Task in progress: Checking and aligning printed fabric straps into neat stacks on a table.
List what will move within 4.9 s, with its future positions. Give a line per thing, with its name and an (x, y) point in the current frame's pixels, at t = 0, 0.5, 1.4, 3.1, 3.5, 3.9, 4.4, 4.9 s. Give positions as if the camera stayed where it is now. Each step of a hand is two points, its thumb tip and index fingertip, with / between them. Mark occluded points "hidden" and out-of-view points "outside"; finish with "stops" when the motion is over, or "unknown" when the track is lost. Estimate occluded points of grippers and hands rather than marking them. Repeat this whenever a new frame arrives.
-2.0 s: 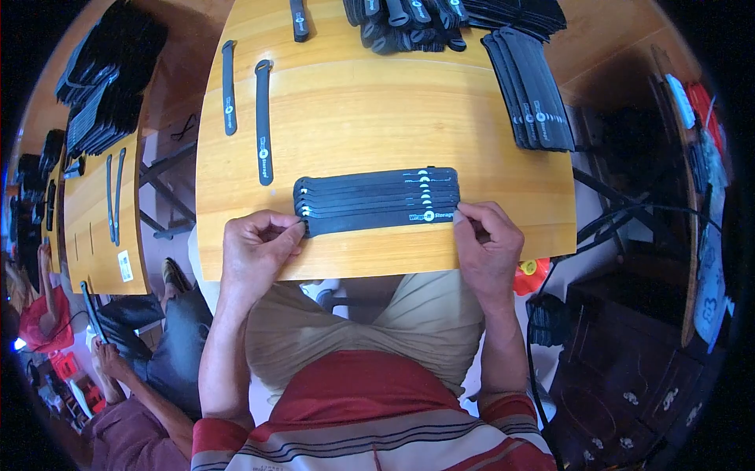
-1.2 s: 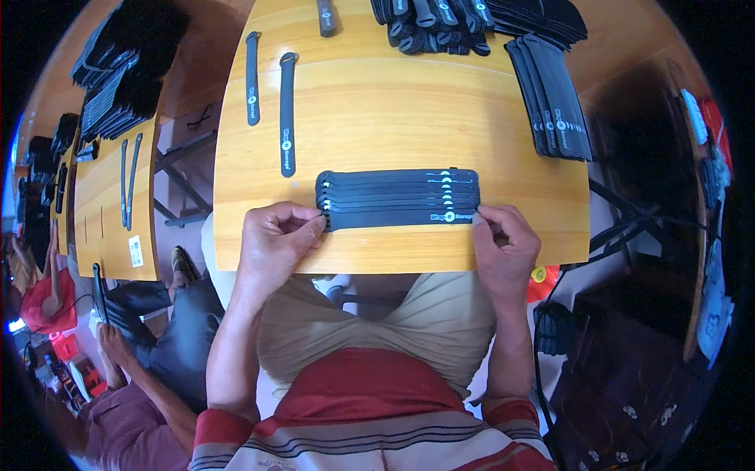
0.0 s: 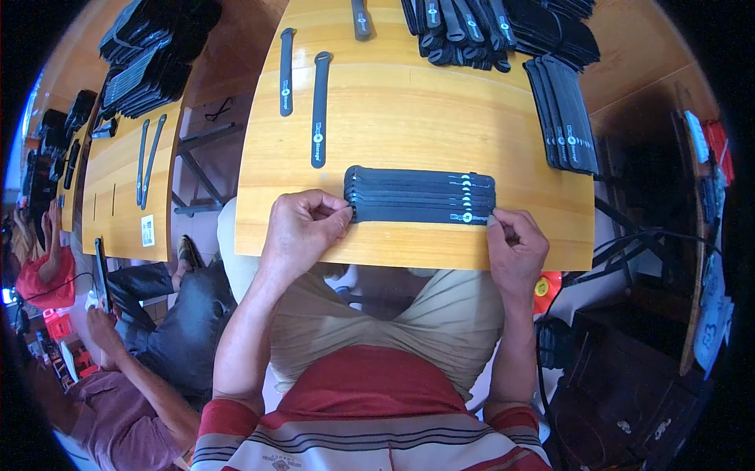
left hand: (346, 211)/(344, 213) (345, 210)/(344, 212) (342, 209)/(341, 212) (339, 201)/(336, 201) (358, 228)/(355, 212) (378, 246)/(378, 208) (383, 248)/(381, 202) (361, 255)/(354, 207)
right hand: (493, 221)/(494, 215) (491, 220)/(493, 214) (491, 220)/(491, 214) (451, 239)/(459, 220) (405, 248)/(419, 224) (406, 250)/(417, 226) (404, 245)/(409, 215) (445, 244)/(454, 215)

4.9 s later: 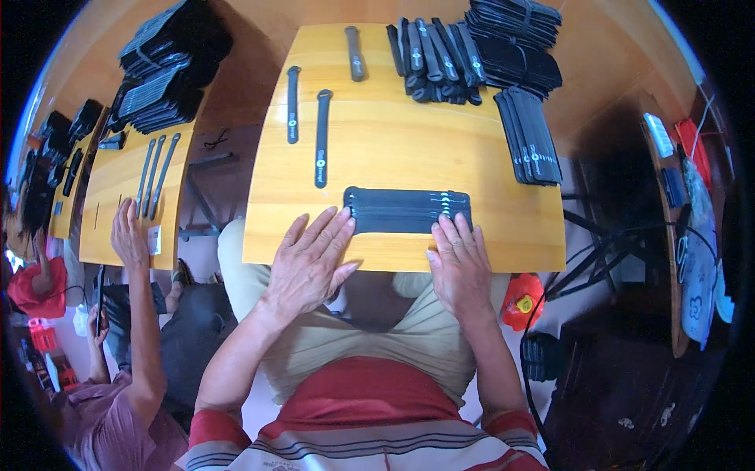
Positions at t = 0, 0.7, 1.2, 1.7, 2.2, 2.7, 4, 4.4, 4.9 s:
black printed fabric strap: (322, 139) (317, 131) (313, 212) (323, 352) (374, 297) (403, 242) (406, 231) stops
left hand: (355, 265)/(348, 223) (334, 316)/(320, 291) (314, 317)/(305, 299) (323, 329)/(314, 308) (339, 310)/(335, 302) (345, 244)/(346, 242) (341, 232)/(342, 235) stops
right hand: (428, 256)/(436, 229) (307, 203)/(320, 169) (334, 280)/(328, 263) (366, 345)/(353, 339) (443, 285)/(444, 271) (471, 244)/(466, 237) (469, 235)/(468, 230) stops

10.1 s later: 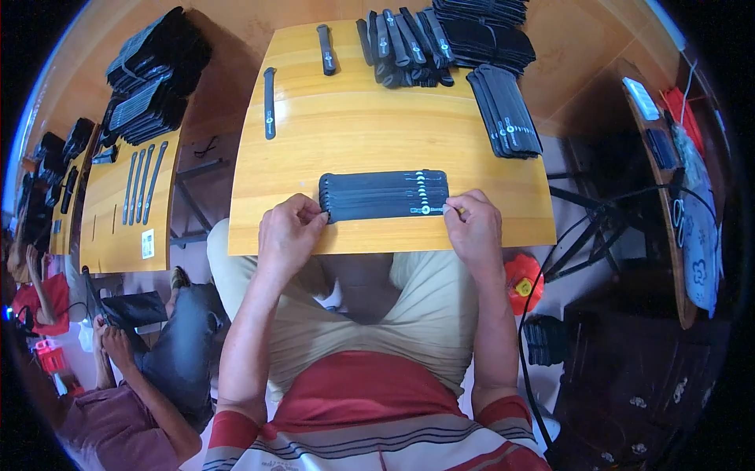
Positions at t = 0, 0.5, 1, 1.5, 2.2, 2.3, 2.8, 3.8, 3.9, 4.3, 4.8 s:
black printed fabric strap: (269, 102) (269, 102) (269, 102) (267, 99) (263, 218) (266, 223) (286, 302) (383, 250) (384, 243) (388, 227) (387, 221)
left hand: (320, 219)/(313, 215) (380, 259)/(361, 211) (346, 265)/(335, 221) (291, 154)/(275, 128) (273, 288)/(275, 268) (276, 292)/(278, 273) (286, 311)/(275, 289) (313, 253)/(314, 247) (318, 246)/(321, 242) (325, 230)/(327, 232) (323, 224)/(324, 228)
right hand: (448, 208)/(448, 205) (427, 220)/(433, 207) (431, 236)/(438, 209) (431, 234)/(437, 207) (391, 271)/(394, 248) (374, 280)/(376, 256) (330, 321)/(315, 315) (445, 254)/(447, 242) (448, 246)/(451, 236) (455, 228)/(456, 219) (455, 221)/(454, 213)

